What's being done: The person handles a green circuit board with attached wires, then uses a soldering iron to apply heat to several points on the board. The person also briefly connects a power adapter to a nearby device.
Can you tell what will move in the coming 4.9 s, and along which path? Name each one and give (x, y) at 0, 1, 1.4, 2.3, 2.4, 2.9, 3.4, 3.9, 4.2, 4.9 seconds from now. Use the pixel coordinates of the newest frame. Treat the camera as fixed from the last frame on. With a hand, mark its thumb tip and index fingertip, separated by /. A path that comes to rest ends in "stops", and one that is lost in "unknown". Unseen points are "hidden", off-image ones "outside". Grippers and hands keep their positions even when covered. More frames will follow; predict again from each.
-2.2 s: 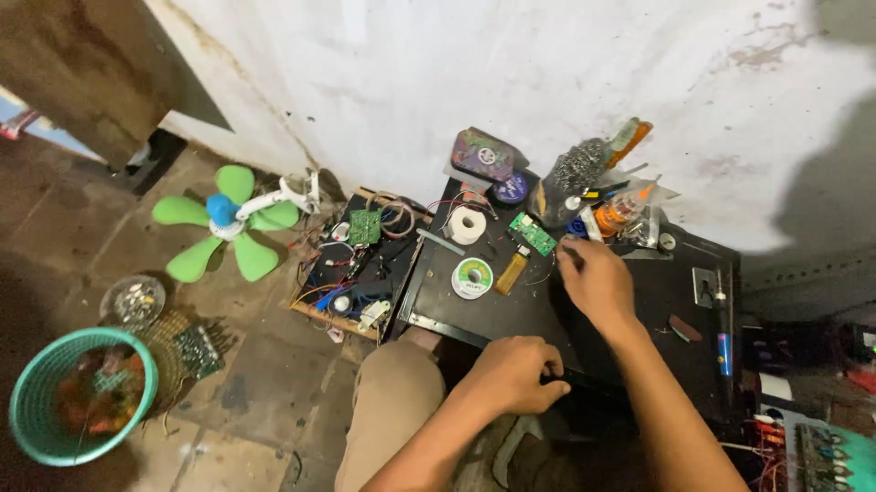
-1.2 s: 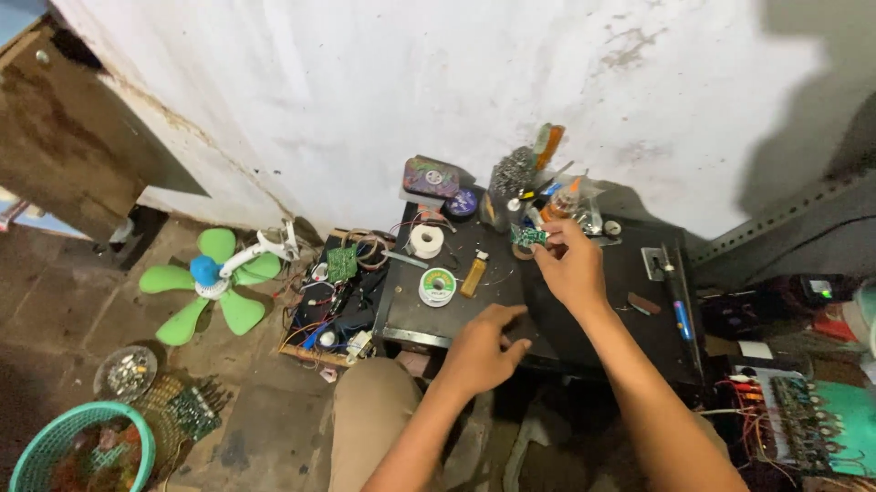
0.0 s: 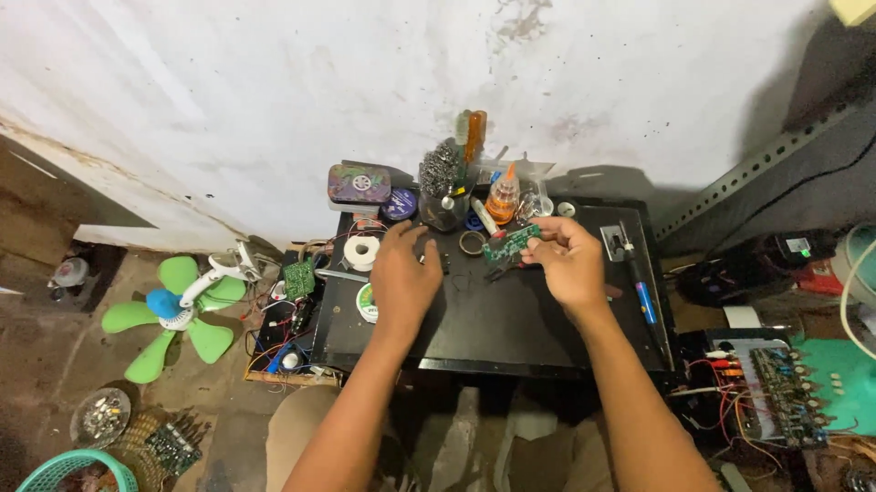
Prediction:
small green circuit board with wires: (512, 245) (551, 251) (579, 243) (505, 282) (501, 283) (491, 278) (495, 279) (500, 274) (494, 288) (485, 289)
left hand: (429, 246)/(423, 231) (450, 264)/(456, 268) (437, 257)/(444, 266) (466, 279)/(478, 289) (463, 277)/(471, 289) (452, 271)/(461, 276) (453, 274)/(460, 281) (491, 310)/(477, 278) (500, 318)/(499, 282) (493, 297)/(496, 282)
right hand: (534, 242)/(534, 221) (575, 246)/(581, 236) (608, 235)/(618, 233) (532, 288)/(530, 302) (529, 289)/(524, 305) (494, 298)/(520, 262) (503, 301)/(525, 263) (506, 300)/(528, 263) (500, 306)/(509, 266) (593, 257)/(586, 252)

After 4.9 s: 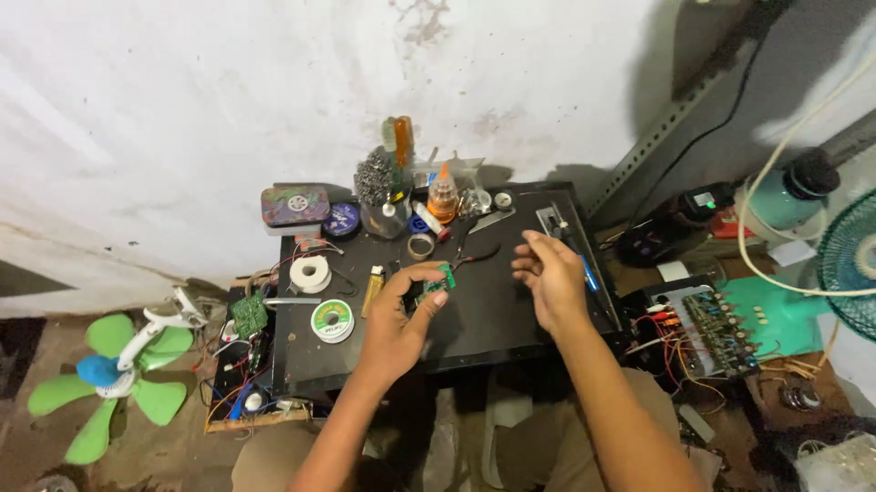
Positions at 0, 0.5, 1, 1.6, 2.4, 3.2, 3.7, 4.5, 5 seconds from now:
small green circuit board with wires: (434, 284) (454, 298) (446, 308) (448, 313) (444, 301) stops
soldering iron with blue and black handle: (578, 254) (570, 245) (578, 242) (565, 322) (522, 344) (515, 347) stops
left hand: (442, 291)/(442, 276) (460, 309)/(460, 298) (451, 321)/(453, 313) (455, 326)/(455, 302) (450, 311)/(442, 282) stops
right hand: (531, 238)/(525, 235) (574, 240)/(563, 249) (594, 251)/(575, 249) (545, 310)/(559, 305) (496, 331)/(505, 321) (490, 331)/(498, 323) stops

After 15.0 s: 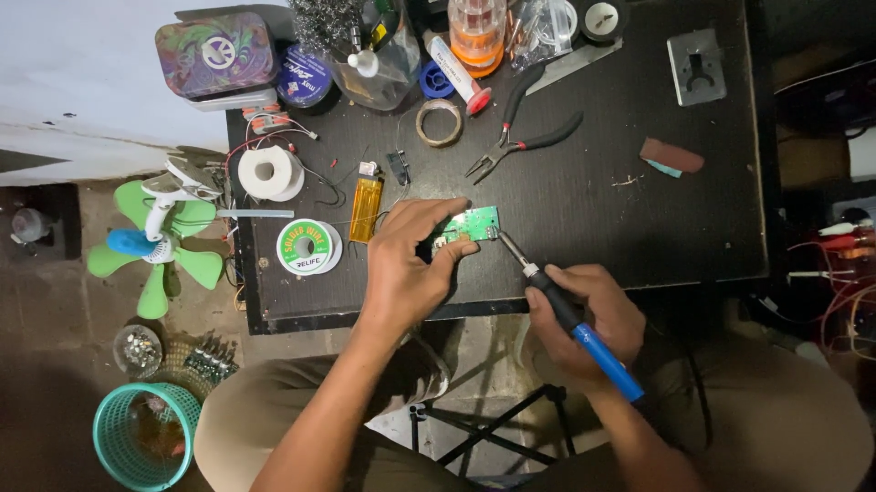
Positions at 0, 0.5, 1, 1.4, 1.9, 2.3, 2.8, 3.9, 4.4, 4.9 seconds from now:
small green circuit board with wires: (468, 227) (469, 227) (468, 227) (468, 227) (468, 226) (469, 226) (464, 223) (454, 273) (460, 284) (431, 280)
soldering iron with blue and black handle: (569, 313) (568, 312) (569, 313) (569, 313) (569, 313) (570, 313) (612, 304) (686, 321) (692, 318) (684, 306)
left hand: (479, 240)/(464, 200) (480, 240)/(465, 201) (481, 241)/(464, 200) (481, 241)/(464, 200) (481, 240)/(465, 199) (481, 240)/(465, 199) (482, 252)/(478, 219) (458, 278)/(471, 285) (471, 286)/(471, 292) (434, 293)/(455, 290)
right hand: (533, 288)/(548, 272) (528, 289)/(546, 272) (532, 289)/(547, 273) (532, 290)/(545, 271) (528, 290)/(544, 273) (532, 287)/(546, 272) (580, 274)/(593, 257) (670, 302)/(673, 294) (685, 301)/(678, 286) (679, 296)/(674, 277)

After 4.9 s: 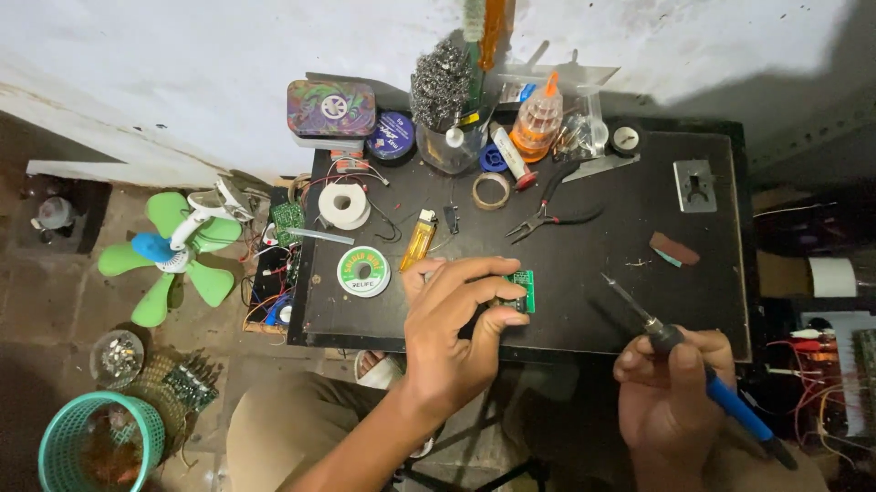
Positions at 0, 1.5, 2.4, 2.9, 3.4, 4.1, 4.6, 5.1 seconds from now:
small green circuit board with wires: (509, 292) (518, 313) (503, 309) (513, 308) (512, 306) (519, 293) (531, 307) (537, 316)
soldering iron with blue and black handle: (688, 357) (676, 358) (679, 361) (680, 368) stops
left hand: (516, 300)/(524, 305) (540, 331)/(504, 295) (529, 337)/(467, 267) (506, 293)/(519, 291) (500, 279)/(510, 293) (508, 289)/(526, 273) (535, 319)/(538, 305) (547, 328)/(552, 317)
right hand: (686, 346)/(680, 334) (676, 349)/(666, 339) (676, 346)/(672, 338) (665, 350)/(656, 350) (655, 352)/(662, 337) stops

